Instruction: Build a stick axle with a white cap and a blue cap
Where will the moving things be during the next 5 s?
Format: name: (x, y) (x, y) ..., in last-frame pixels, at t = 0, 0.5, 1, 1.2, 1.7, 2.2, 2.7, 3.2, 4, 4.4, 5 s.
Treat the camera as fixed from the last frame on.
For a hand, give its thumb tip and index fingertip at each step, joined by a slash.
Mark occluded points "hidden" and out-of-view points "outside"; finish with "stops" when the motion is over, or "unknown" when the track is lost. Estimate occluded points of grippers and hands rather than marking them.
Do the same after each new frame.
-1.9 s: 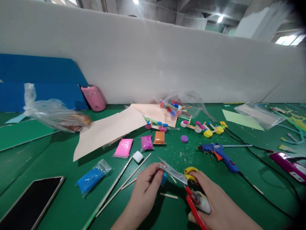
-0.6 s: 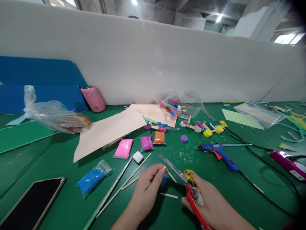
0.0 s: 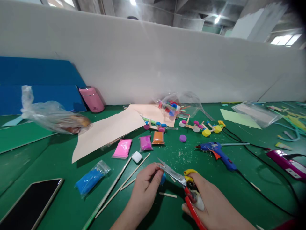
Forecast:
scissors with red and yellow handles: (185, 183) (185, 185) (189, 176) (191, 173) (199, 165) (195, 165) stops
short wooden stick: (159, 167) (159, 167) (160, 167) (161, 166) (144, 155) (140, 153) (149, 156) (151, 160) (157, 165) stops
short wooden stick: (168, 195) (168, 195) (168, 195) (168, 195) (168, 195) (168, 195) (169, 196) (158, 163) (159, 165) stops
left hand: (163, 171)/(168, 174) (163, 171)/(165, 185) (162, 168)/(166, 170) (161, 167)/(166, 165) (147, 155)/(149, 162) (140, 157)/(143, 156) (152, 153)/(153, 156) (153, 158)/(154, 164) (159, 164)/(160, 168) (160, 165)/(160, 170) (161, 165)/(161, 172)
right hand: (187, 204)/(188, 187) (184, 208)/(188, 194) (186, 187)/(190, 183) (189, 185)/(191, 175) (207, 178)/(210, 165) (177, 197)/(171, 195) (174, 197)/(170, 200) (159, 159)/(160, 162) (158, 163)/(158, 164) (158, 164)/(158, 165) (159, 163)/(159, 166)

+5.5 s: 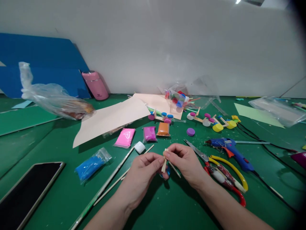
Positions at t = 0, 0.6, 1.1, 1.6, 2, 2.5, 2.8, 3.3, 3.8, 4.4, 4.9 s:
blue hot glue gun: (229, 146) (229, 146) (229, 146) (229, 146) (229, 146) (229, 146) (229, 146) (229, 146) (228, 147) (239, 138) (189, 134)
short wooden stick: (164, 162) (162, 157) (157, 152) (162, 156) (162, 156) (161, 155) (161, 155) (158, 153) (154, 150) (155, 152) (166, 167)
short wooden stick: (165, 160) (165, 160) (173, 191) (176, 187) stops
left hand: (165, 157)/(168, 166) (164, 157)/(164, 165) (160, 153)/(158, 159) (165, 158)/(163, 163) (166, 158)/(163, 164) (164, 158)/(162, 163) (165, 157)/(162, 161) (160, 154)/(161, 158) (156, 150)/(158, 151) (156, 151)/(157, 156) (169, 164)/(170, 171)
right hand: (162, 152)/(167, 159) (165, 151)/(167, 156) (173, 193)/(178, 195) (166, 159)/(164, 162) (169, 159)/(166, 166) (171, 157)/(174, 170) (166, 158)/(166, 162) (180, 148)/(180, 156) (238, 161)/(239, 151) (239, 154)/(231, 154) (179, 155)/(182, 150)

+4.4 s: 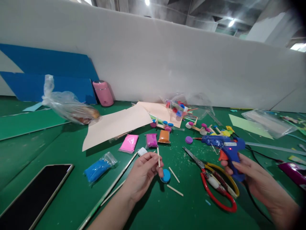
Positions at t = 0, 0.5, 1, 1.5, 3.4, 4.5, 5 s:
blue hot glue gun: (229, 147) (188, 142) (179, 143) (179, 143) (189, 142) (191, 141) (198, 153)
short wooden stick: (159, 157) (169, 170) (172, 176) (172, 176) (181, 178) (161, 162) (158, 159)
left hand: (159, 156)/(160, 161) (171, 168)/(172, 174) (174, 170)/(174, 179) (174, 171)/(173, 179) (139, 212)/(141, 211) (162, 161)/(162, 167) (159, 160)/(159, 165)
right hand: (230, 161)/(224, 161) (179, 160)/(182, 156) (170, 163)/(174, 157) (169, 163)/(174, 158) (178, 164)/(182, 159) (182, 156)/(186, 159) (194, 170)/(188, 169)

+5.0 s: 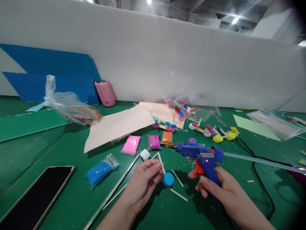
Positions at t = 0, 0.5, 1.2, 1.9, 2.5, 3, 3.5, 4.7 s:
blue hot glue gun: (204, 157) (205, 166) (206, 168) (206, 168) (208, 170) (209, 171) (211, 176) (213, 180)
short wooden stick: (162, 163) (163, 165) (165, 168) stops
left hand: (163, 163)/(163, 169) (164, 165)/(164, 173) (166, 169)/(166, 175) (166, 170)/(166, 174) (167, 168)/(167, 175) (167, 168)/(166, 175) (166, 168)/(165, 175) (165, 169)/(163, 174)
right hand: (200, 175)/(193, 173) (205, 185)/(202, 195) (207, 189)/(199, 185) (207, 186)/(202, 188) (209, 190)/(202, 187) (209, 191)/(204, 189) (211, 194)/(204, 193) (213, 199)/(207, 195)

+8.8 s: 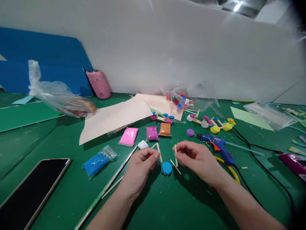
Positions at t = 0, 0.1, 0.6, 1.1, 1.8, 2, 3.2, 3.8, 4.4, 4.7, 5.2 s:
short wooden stick: (160, 153) (159, 153) (161, 155) (162, 157) (163, 158) (163, 158) (162, 158) (161, 158) (162, 158) (161, 158) (163, 159)
short wooden stick: (176, 156) (170, 150) (168, 154) (165, 157) (165, 157) (165, 157) (164, 157) (163, 157) (164, 157) (163, 157) (165, 158)
left hand: (161, 153)/(161, 157) (160, 153)/(160, 157) (163, 155)/(162, 161) (163, 158)/(163, 164) (164, 158)/(163, 164) (164, 159)/(163, 165) (164, 157)/(163, 164) (163, 158)/(161, 166) (163, 158)/(161, 165) (163, 157)/(161, 165) (166, 157)/(162, 165)
right hand: (177, 154)/(174, 154) (170, 149)/(169, 147) (167, 153)/(166, 153) (166, 156)/(161, 155) (165, 157)/(160, 155) (165, 156)/(160, 155) (165, 158)/(160, 156) (165, 157)/(165, 163) stops

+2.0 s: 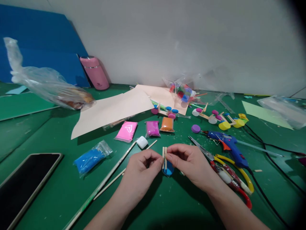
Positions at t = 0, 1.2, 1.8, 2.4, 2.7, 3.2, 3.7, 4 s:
right hand: (167, 156)/(160, 154) (166, 158)/(161, 155) (166, 157)/(166, 163) stops

